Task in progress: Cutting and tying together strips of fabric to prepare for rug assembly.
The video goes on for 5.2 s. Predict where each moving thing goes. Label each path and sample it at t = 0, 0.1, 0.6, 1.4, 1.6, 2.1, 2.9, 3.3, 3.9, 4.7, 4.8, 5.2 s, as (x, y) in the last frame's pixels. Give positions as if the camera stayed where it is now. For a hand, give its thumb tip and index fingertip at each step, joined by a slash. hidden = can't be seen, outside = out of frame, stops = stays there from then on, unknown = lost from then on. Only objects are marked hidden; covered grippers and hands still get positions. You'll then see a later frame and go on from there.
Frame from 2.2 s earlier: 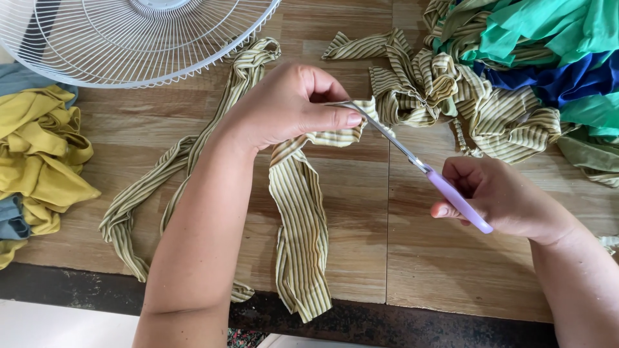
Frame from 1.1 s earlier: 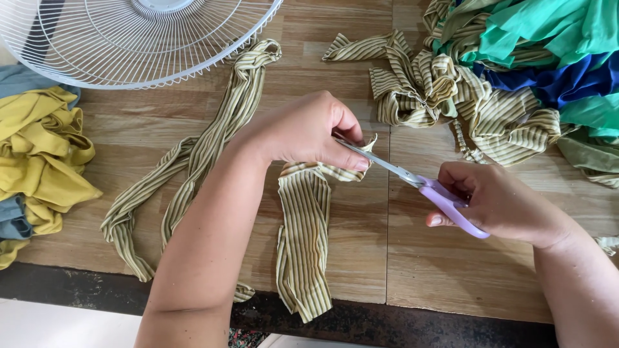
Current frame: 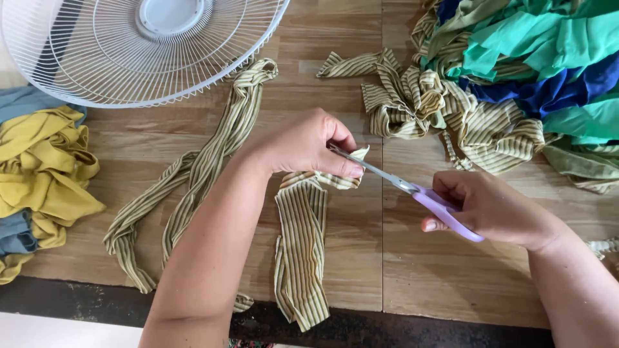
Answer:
purple-handled scissors: (410, 189) (410, 190) (456, 124) (514, 111) (521, 104) (516, 108) (501, 109) (510, 110) (510, 114) (535, 116) (524, 116) (431, 143)
long olive striped fabric strip: (302, 227) (302, 227) (328, 200) (343, 225) (344, 225) (344, 222) (342, 228) (341, 229) (347, 221) (358, 225) (357, 224) (348, 204)
left hand: (357, 176)/(355, 167) (358, 181)/(359, 170) (386, 124)/(389, 120) (423, 170)/(435, 138) (426, 167)/(423, 161) (424, 164)/(421, 160) (412, 157)/(417, 146) (427, 170)/(423, 152) (426, 170)/(426, 152) (432, 172)/(428, 161) (425, 166)/(422, 155) (376, 113)/(356, 91)
right hand: (423, 224)/(437, 216) (418, 231)/(431, 216) (436, 183)/(436, 168) (450, 156)/(469, 142) (457, 153)/(469, 142) (450, 160)/(468, 138) (443, 159)/(458, 146) (453, 165)/(462, 151) (444, 163)/(464, 144) (451, 164)/(471, 145) (449, 165)/(464, 144) (428, 176)/(450, 160)

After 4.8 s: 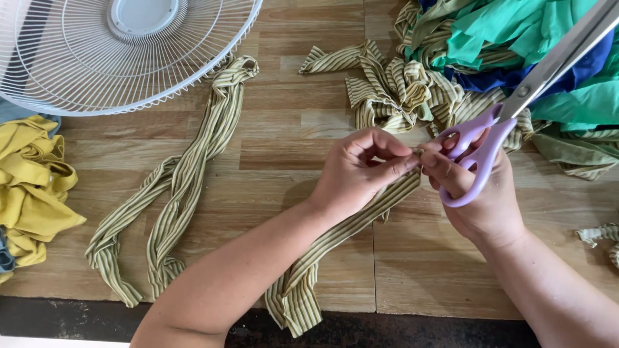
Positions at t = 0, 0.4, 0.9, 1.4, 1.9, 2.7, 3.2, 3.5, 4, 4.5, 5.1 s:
purple-handled scissors: (507, 111) (416, 140) (413, 146) (411, 148) (413, 150) (491, 102) (483, 113) (483, 104) (498, 110) (497, 113) (473, 118)
long olive striped fabric strip: (343, 227) (332, 208) (328, 212) (329, 213) (328, 212) (334, 214) (331, 228) stops
left hand: (409, 165)/(405, 155) (357, 113)/(334, 92) (364, 134)/(340, 98) (365, 136)/(342, 99) (366, 135)/(343, 97) (386, 162)/(379, 130) (414, 178)/(416, 131) (401, 156)/(408, 150) (404, 158)/(407, 148) (403, 161)/(408, 151) (401, 172)/(409, 162)
right hand: (433, 163)/(448, 141) (414, 175)/(436, 157) (414, 173)/(435, 163) (415, 176)/(434, 166) (419, 173)/(435, 174) (438, 160)/(449, 140) (432, 170)/(442, 140) (434, 162)/(443, 135) (429, 166)/(445, 138) (431, 170)/(447, 139) (418, 171)/(434, 145)

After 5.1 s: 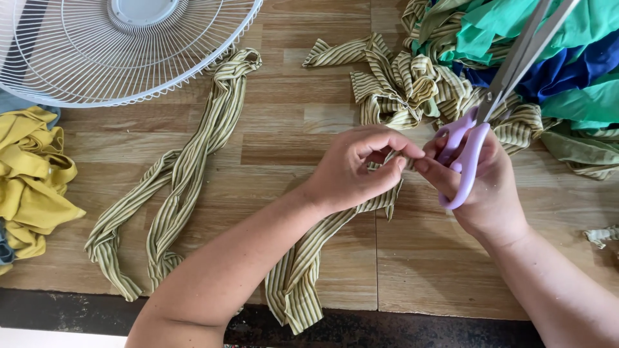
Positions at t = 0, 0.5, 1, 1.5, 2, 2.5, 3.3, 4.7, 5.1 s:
purple-handled scissors: (483, 114) (490, 111) (492, 113) (500, 103) (415, 129) (410, 131) (412, 131) (420, 107) (420, 107)
long olive striped fabric strip: (331, 224) (330, 223) (330, 222) (329, 227) (331, 206) (330, 207) (329, 206) (338, 200) (335, 198)
left hand: (408, 169)/(417, 158) (409, 156)/(416, 138) (414, 158)/(416, 139) (413, 165)/(411, 148) (364, 105)/(372, 99) (373, 116)/(377, 106) (374, 116)/(379, 110) (390, 123)/(389, 114) (373, 101)/(371, 98)
right hand: (425, 168)/(442, 142) (432, 163)/(445, 139) (430, 164)/(447, 140) (439, 157)/(446, 141) (405, 180)/(438, 155) (409, 159)/(444, 150) (411, 160)/(452, 150) (412, 122)/(407, 116) (399, 124)/(400, 115)

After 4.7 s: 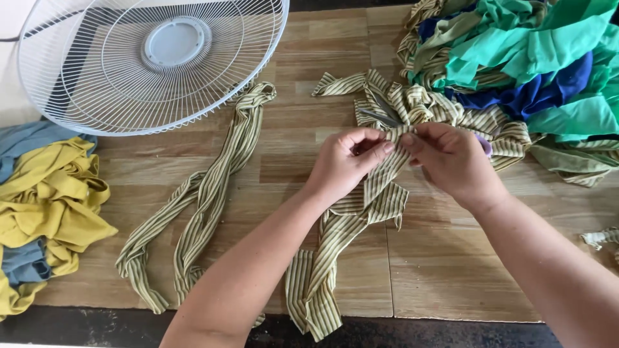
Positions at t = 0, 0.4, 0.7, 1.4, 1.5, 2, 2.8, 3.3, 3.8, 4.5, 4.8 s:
left hand: (391, 147)/(390, 139) (375, 129)/(373, 126) (307, 96)/(312, 95) (391, 163)/(397, 160) (399, 167)/(402, 160) (395, 163)/(396, 155) (398, 163)/(398, 158) (389, 154)/(396, 145) (391, 164)/(396, 160) (394, 153)/(394, 145) (395, 166)/(398, 162)
right hand: (410, 146)/(406, 141) (399, 148)/(400, 140) (403, 169)/(386, 162) (429, 152)/(419, 146) (428, 150)/(417, 142) (409, 159)/(409, 153) (412, 161)/(415, 156) (393, 167)/(399, 158) (409, 165)/(407, 156) (422, 145)/(410, 145) (408, 166)/(405, 158)

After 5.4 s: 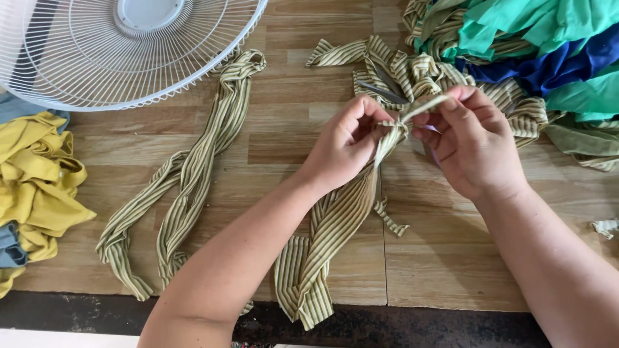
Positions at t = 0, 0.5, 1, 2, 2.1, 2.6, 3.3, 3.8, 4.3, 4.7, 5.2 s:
long olive striped fabric strip: (346, 208) (347, 209) (348, 202) (343, 180) (358, 190) (402, 173) (405, 146) (438, 186) (387, 101) (396, 152) (393, 177)
left hand: (392, 135)/(390, 127) (393, 145)/(397, 132) (395, 125)/(401, 121) (335, 87)/(343, 83) (329, 82)/(336, 81) (254, 63)/(263, 62) (251, 63)/(260, 63) (404, 139)/(408, 127) (247, 57)/(258, 56) (353, 107)/(371, 82) (399, 145)/(421, 176)
right hand: (453, 101)/(452, 101) (435, 116)/(434, 118) (425, 119)/(420, 119) (369, 286)/(362, 273) (439, 220)/(429, 206) (575, 216)/(543, 222) (491, 152)/(468, 136) (430, 138)/(412, 123) (483, 117)/(449, 88) (448, 133)/(419, 127) (454, 157)/(418, 119)

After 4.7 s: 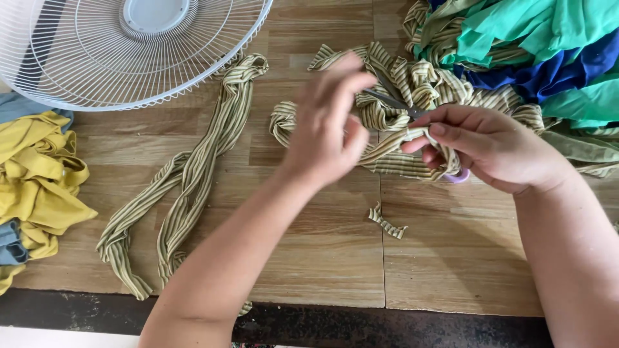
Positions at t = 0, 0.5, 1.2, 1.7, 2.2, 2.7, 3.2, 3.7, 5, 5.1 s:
purple-handled scissors: (418, 113) (418, 113) (418, 113) (418, 113) (418, 113) (444, 117) (470, 81) (498, 77) (494, 73) (504, 70)
long olive striped fabric strip: (392, 150) (389, 173) (376, 137) (384, 143) (372, 136) (351, 121) (373, 131) (404, 142) (412, 139) (414, 139)
crumpled olive striped fabric strip: (356, 55) (356, 55) (356, 55) (356, 55) (356, 55) (363, 64) (357, 89) stops
left hand: (350, 105)/(367, 81) (394, 142)/(415, 173) (381, 111)/(389, 118) (390, 128)/(393, 92) (376, 109)/(373, 112) (349, 89)/(354, 82) (380, 104)/(384, 101) (413, 140)/(409, 122) (421, 165)/(417, 118) (416, 162)/(413, 93)
right hand: (442, 132)/(415, 126) (447, 154)/(412, 117) (416, 150)/(399, 149) (418, 134)/(423, 113) (468, 141)/(485, 118) (487, 167)/(476, 156) (432, 153)/(433, 131) (445, 150)/(449, 130) (449, 145)/(466, 120) (453, 140)/(472, 118)

